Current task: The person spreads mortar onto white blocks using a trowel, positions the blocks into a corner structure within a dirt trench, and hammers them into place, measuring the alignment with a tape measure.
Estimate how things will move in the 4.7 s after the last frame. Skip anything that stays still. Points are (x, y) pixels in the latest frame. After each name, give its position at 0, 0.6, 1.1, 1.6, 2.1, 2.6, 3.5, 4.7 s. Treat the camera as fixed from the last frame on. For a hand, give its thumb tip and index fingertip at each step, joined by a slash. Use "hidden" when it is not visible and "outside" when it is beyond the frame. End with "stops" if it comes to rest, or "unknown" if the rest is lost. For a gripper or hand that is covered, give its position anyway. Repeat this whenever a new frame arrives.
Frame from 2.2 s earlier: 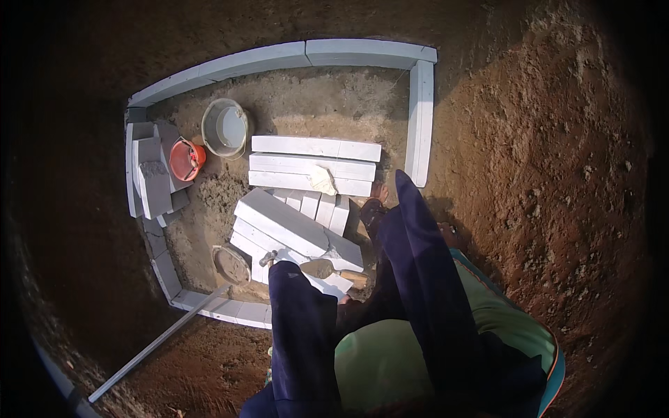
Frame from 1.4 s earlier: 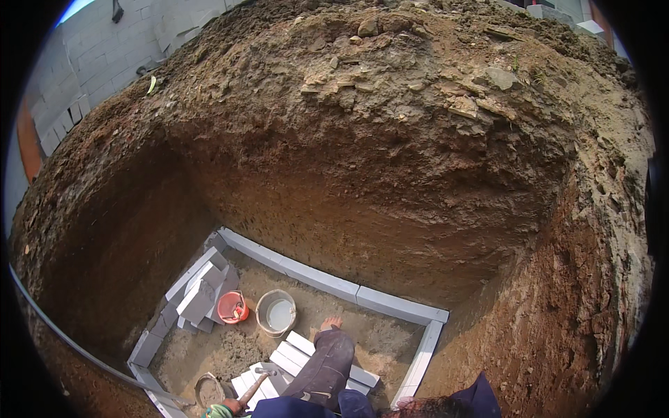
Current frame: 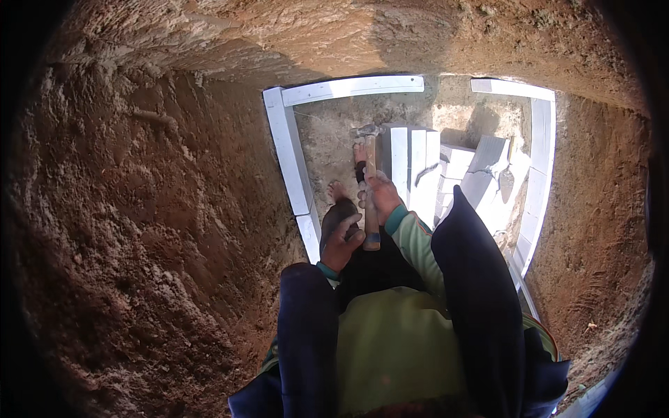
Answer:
wooden-handled hammer: (370, 180) (429, 179) hidden hidden hidden (423, 159) (444, 138) (443, 111)
left hand: (359, 230)/(358, 219) (336, 103)/(336, 104) (334, 82)/(333, 82) (331, 81)/(330, 81) (326, 81)/(325, 82) (327, 79)/(325, 78) stops
right hand: (367, 177)/(365, 176) (427, 189)/(431, 182) (416, 90)/(422, 83) (418, 88)/(422, 81) (414, 87)/(416, 82) (423, 108)/(433, 104) (439, 121)/(436, 119) (441, 94)/(437, 97)

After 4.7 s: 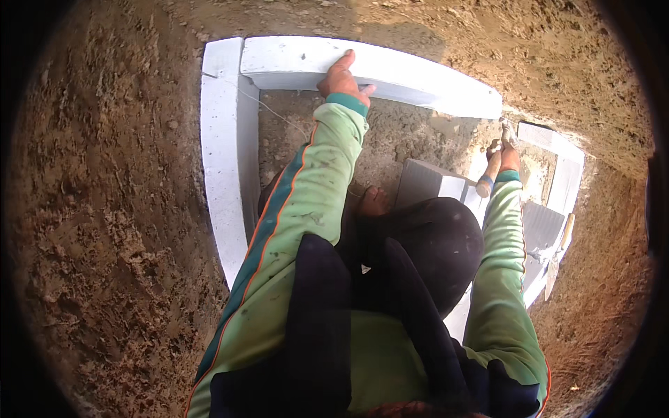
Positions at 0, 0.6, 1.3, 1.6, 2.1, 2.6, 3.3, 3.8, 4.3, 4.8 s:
wooden-handled hammer: (495, 159) (490, 197) (486, 146) (484, 146) (428, 148) (394, 129) (424, 133) (432, 138) (446, 133) (464, 135)
right hand: (500, 134)/(494, 137) (484, 180)/(485, 174) (487, 152)/(492, 145) (483, 152)/(489, 147) (427, 152)/(432, 144) (396, 134)/(403, 124) (416, 139)/(424, 127) (434, 139)/(443, 130) (446, 138)/(456, 130) (459, 141)/(470, 135)

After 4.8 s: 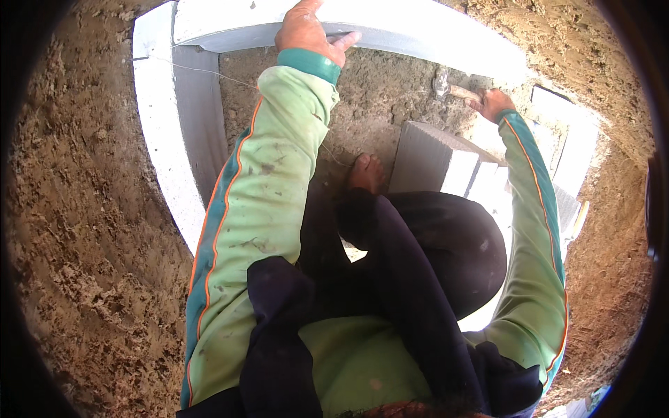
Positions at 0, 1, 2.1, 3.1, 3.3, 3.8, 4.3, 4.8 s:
wooden-handled hammer: (468, 95) (500, 142) (287, 74) (311, 70) (354, 89) (363, 83) (402, 79) (460, 133)
left hand: (310, 0)/outside outside/(301, 12) (348, 14)/(303, 32) (326, 13)/(310, 11) (282, 13)/(293, 20) (267, 14)/(283, 24) (282, 15)/(294, 18) (270, 30)/(262, 19)
right hand: (463, 102)/(475, 96) (495, 145)/(510, 137) (321, 49)/(324, 44) (347, 82)/(350, 70) (342, 91)/(354, 74) (364, 83)/(383, 68) (398, 85)/(415, 73) (452, 139)/(471, 125)

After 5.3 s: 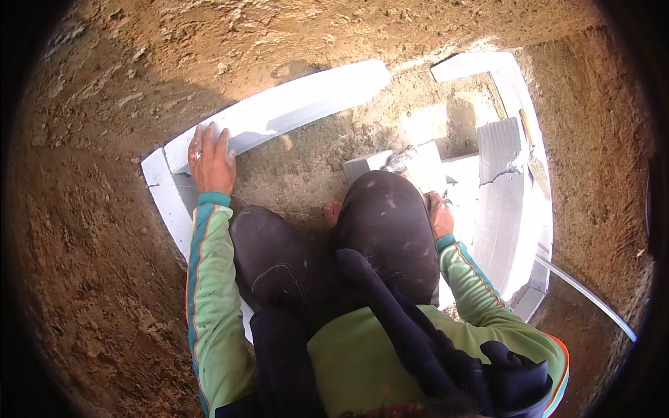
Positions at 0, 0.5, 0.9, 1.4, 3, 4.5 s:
wooden-handled hammer: (418, 188) (399, 196) (393, 196) (439, 242) (433, 382) (418, 363)
left hand: (226, 155)/(223, 131) (234, 150)/(232, 127) (283, 224)/(263, 204) (337, 386)/(318, 355) (219, 263)/(207, 235) (275, 329)/(258, 292)
right hand: (415, 201)/(427, 198) (399, 209)/(410, 203) (394, 207)/(404, 201) (445, 261)/(440, 260) (429, 408)/(428, 410) (405, 376)/(404, 374)

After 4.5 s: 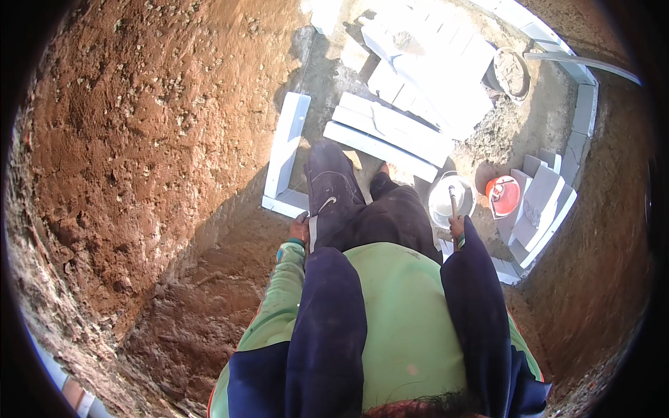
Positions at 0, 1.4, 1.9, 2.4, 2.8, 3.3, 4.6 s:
wooden-handled hammer: (455, 207) (449, 91) stops
pointed mortar trowel: (397, 38) (401, 37) (421, 97) (518, 120) (531, 99) (513, 86) (345, 66)
left hand: (311, 217)/(308, 211) (370, 50)/(374, 42) (371, 148)/(371, 127) (431, 45)/(422, 25) (435, 40)/(425, 23) (430, 38)/(421, 22) (330, 125)/(323, 107)
right hand: (447, 220)/(449, 219) (361, 116)/(371, 116) (399, 123)/(401, 124) (508, 131)/(516, 137) (532, 105)/(534, 107) (514, 97)/(514, 101) (350, 86)/(352, 90)

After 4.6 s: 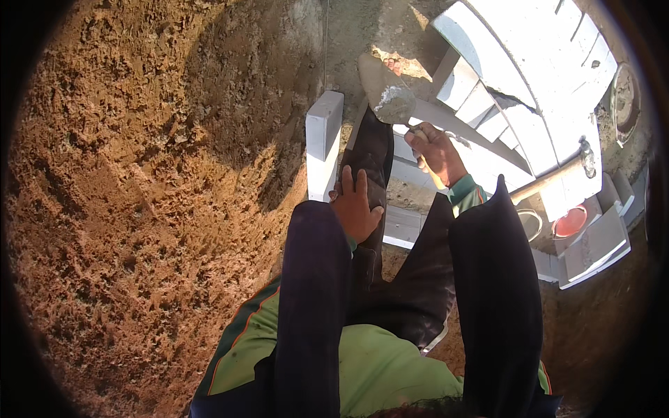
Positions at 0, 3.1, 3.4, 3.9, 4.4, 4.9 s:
pointed mortar trowel: (397, 110) (583, 35) (585, 36) (581, 32) (577, 26) (575, 28)
left hand: (379, 208)/(364, 172) outside outside outside (414, 58)/(382, 23) (422, 46)/(381, 20)
right hand: (407, 137)/(410, 139) (551, 35)/(560, 29) (550, 33)/(562, 27) (544, 32)/(561, 29) (541, 34)/(560, 31) (536, 33)/(547, 25)

